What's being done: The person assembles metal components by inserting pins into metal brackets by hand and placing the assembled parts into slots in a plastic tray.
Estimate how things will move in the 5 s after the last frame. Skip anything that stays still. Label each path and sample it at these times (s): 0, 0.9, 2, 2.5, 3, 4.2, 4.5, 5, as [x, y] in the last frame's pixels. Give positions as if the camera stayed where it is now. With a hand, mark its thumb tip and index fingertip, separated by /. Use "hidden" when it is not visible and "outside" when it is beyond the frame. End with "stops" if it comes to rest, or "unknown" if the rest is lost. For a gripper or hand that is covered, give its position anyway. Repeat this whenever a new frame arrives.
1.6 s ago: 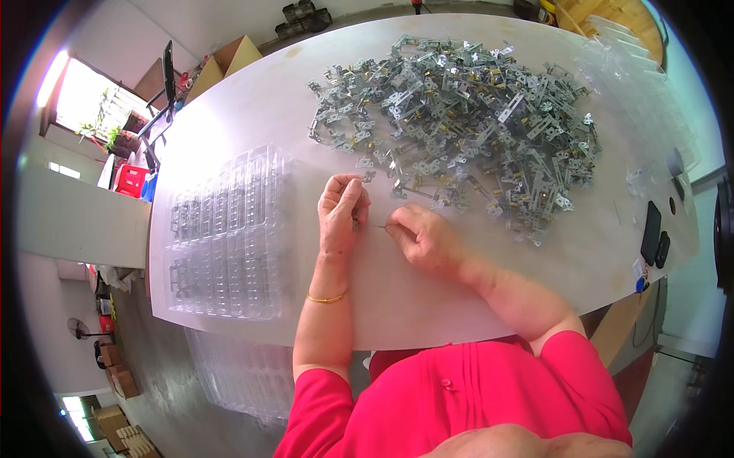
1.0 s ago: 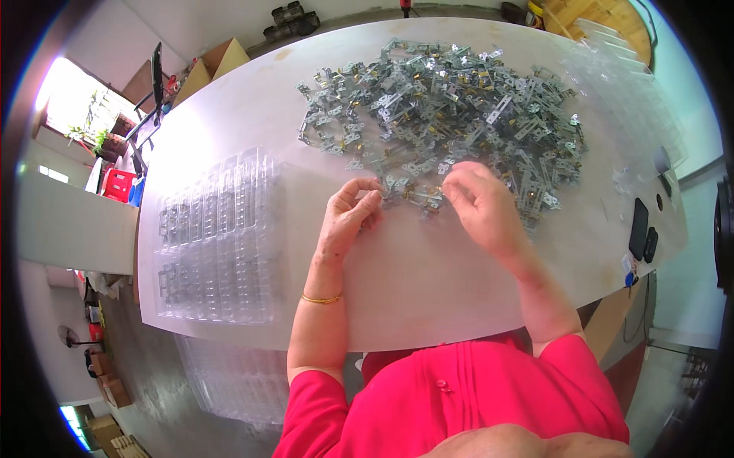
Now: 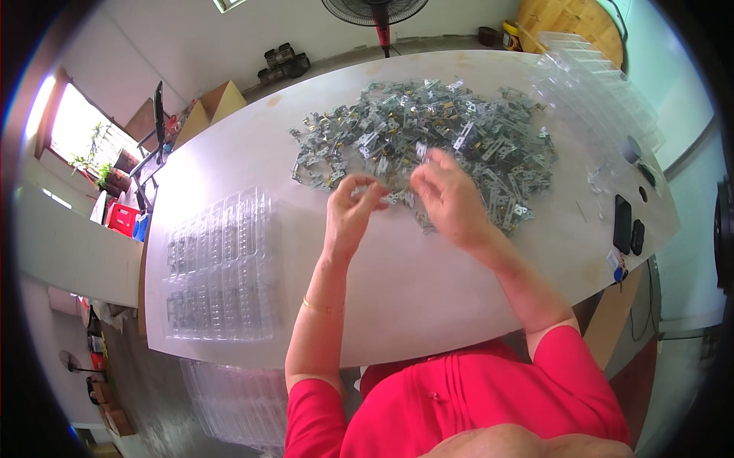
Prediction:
thin metal pin: [396, 220] [384, 220] [389, 222] [398, 213] [388, 217] [401, 209] [384, 231] [403, 204]
slotted metal bracket: [391, 198] [373, 222] [379, 225] [393, 237] [367, 234] [391, 253] [372, 247] [377, 214]
left hand: [378, 185]/[376, 183] [366, 217]/[372, 220] [378, 225]/[377, 222] [399, 237]/[398, 231] [361, 216]/[367, 218] [396, 240]/[389, 239] [373, 223]/[375, 229] [360, 220]/[371, 205]
right hand: [418, 181]/[419, 178] [392, 222]/[393, 221] [396, 223]/[399, 218] [401, 216]/[403, 215] [395, 224]/[399, 221] [403, 215]/[401, 216] [392, 233]/[394, 230] [411, 205]/[405, 205]

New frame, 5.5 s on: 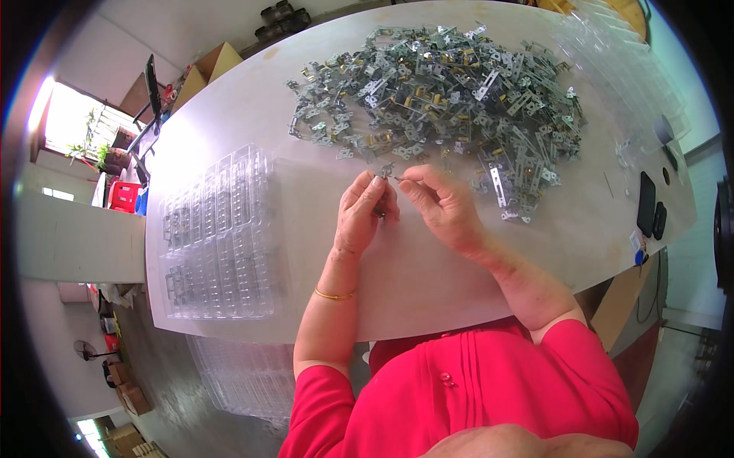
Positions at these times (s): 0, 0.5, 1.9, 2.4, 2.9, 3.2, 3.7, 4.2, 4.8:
thin metal pin: [396, 179] [401, 177] [401, 181] [408, 170] [402, 175] [398, 172] [405, 170] [412, 167] [407, 170]
slotted metal bracket: [383, 189] [386, 187] [391, 187] [379, 186] [383, 187] [394, 188] [401, 199] [395, 187] [389, 184]
left hand: [377, 177]/[387, 187] [383, 178]/[386, 192] [400, 188]/[394, 198] [375, 176]/[379, 192] [376, 178]/[381, 194] [394, 188]/[391, 199] [413, 204]/[404, 204] [389, 191]/[394, 179] [397, 186]/[392, 177]
right hand: [407, 186]/[408, 181] [407, 184]/[412, 179] [408, 184]/[412, 178] [417, 174]/[418, 174] [409, 183]/[413, 179] [414, 179]/[411, 180] [412, 178]/[408, 174] [421, 169]/[417, 168] [416, 178]/[420, 177]

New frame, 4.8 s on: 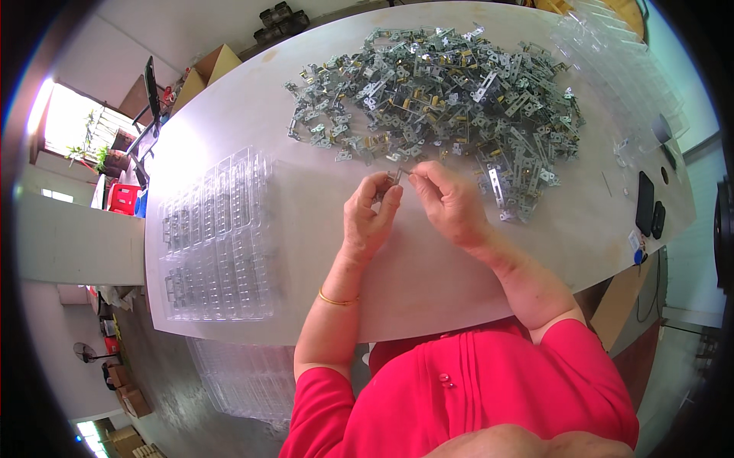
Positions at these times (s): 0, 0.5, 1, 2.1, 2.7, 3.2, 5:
thin metal pin: [406, 172] [406, 171] [416, 165] [385, 211] [386, 210] [388, 210] hidden
slotted metal bracket: [388, 185] [382, 182] [407, 183] [356, 206] [183, 270] [195, 271] hidden
left hand: [396, 188]/[391, 179] [388, 186]/[382, 176] [399, 196]/[403, 192] [352, 219]/[346, 213] [185, 272]/[181, 273] [196, 274]/[194, 276] [343, 132]/[332, 144]
right hand: [415, 179]/[419, 178] [414, 180]/[418, 179] [419, 168]/[417, 170] [394, 211]/[395, 208] stops

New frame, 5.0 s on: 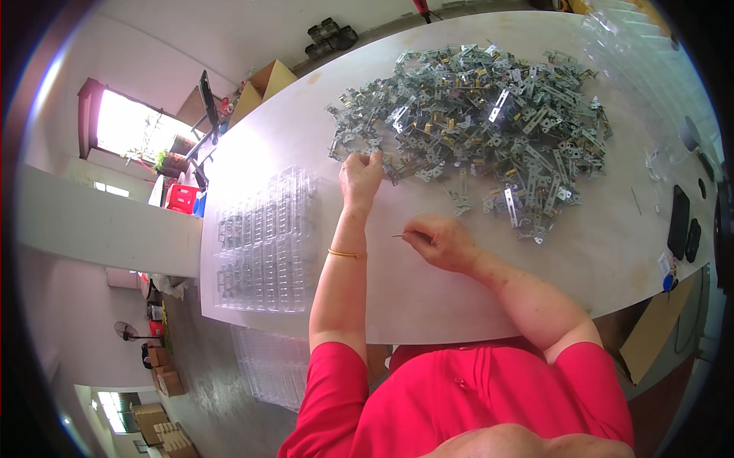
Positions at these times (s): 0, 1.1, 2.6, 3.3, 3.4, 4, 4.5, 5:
thin metal pin: hidden [408, 208] [406, 216] [419, 197] [420, 197] [417, 203] [430, 194] [419, 200]
slotted metal bracket: [377, 159] [400, 188] [392, 207] [409, 197] [410, 198] [413, 205] [429, 224] [397, 207]
left hand: [378, 152]/[370, 163] [375, 181]/[378, 181] [381, 188]/[394, 188] [408, 197]/[410, 202] [409, 198]/[411, 203] [415, 210]/[412, 211] [425, 223]/[423, 224] [394, 193]/[400, 206]

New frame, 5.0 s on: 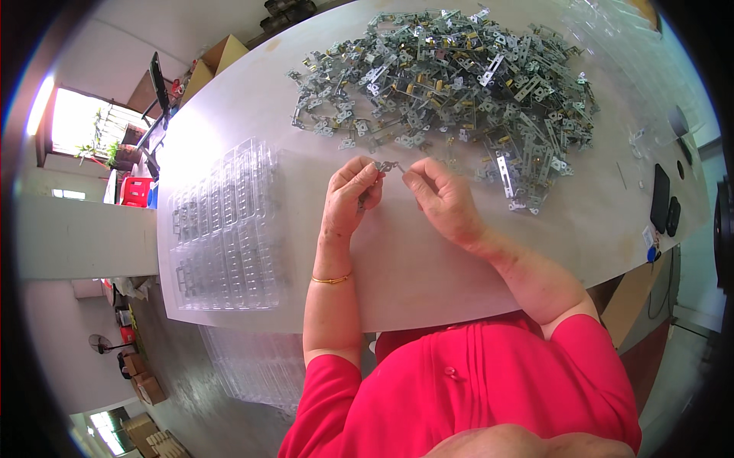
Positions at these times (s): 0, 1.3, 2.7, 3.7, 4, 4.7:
thin metal pin: [401, 169] [414, 158] [402, 169] stops
slotted metal bracket: [376, 177] [401, 191] [384, 175] [392, 177] [403, 187] [382, 173]
left hand: [372, 162]/[378, 176] [400, 186]/[399, 194] [382, 167]/[388, 182] [403, 180]/[400, 185] [412, 190]/[408, 193] [377, 166]/[381, 182]

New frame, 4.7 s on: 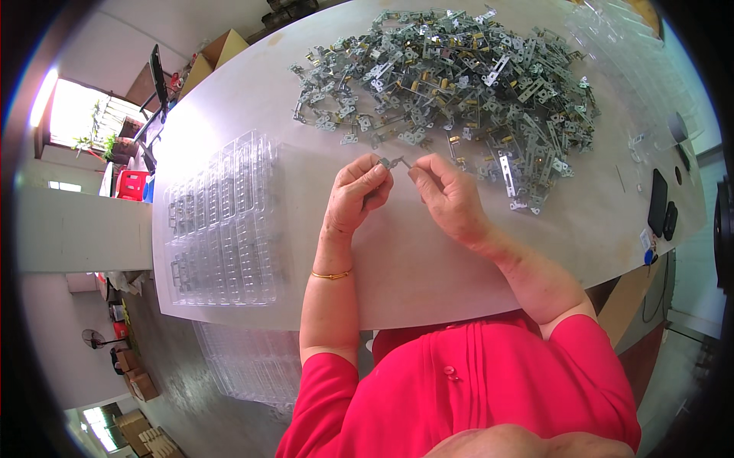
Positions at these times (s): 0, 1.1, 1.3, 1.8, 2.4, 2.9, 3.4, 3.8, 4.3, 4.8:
thin metal pin: [406, 164] [407, 164] [418, 152] [422, 153] [415, 160] [433, 144] [408, 179] hidden hidden hidden
slotted metal bracket: [384, 169] [410, 187] [411, 176] [413, 170] [406, 152] [421, 145] [379, 213] [330, 292] [379, 264] [382, 244]
left hand: [380, 162]/[383, 178] [412, 193]/[406, 197] [413, 181]/[408, 188] [412, 178]/[410, 175] [405, 169]/[405, 153] [417, 164]/[416, 148] [340, 240]/[339, 227] [333, 317]/[326, 306] [363, 299]/[362, 281] [374, 264]/[374, 255]
right hand: [413, 175]/[417, 176] [414, 174]/[414, 175] [423, 166]/[423, 163] [426, 163]/[424, 161] [425, 166]/[428, 168] [440, 145]/[439, 151] [417, 194]/[409, 188] [413, 210]/[405, 204] [413, 245]/[409, 244] [395, 224]/[390, 227]

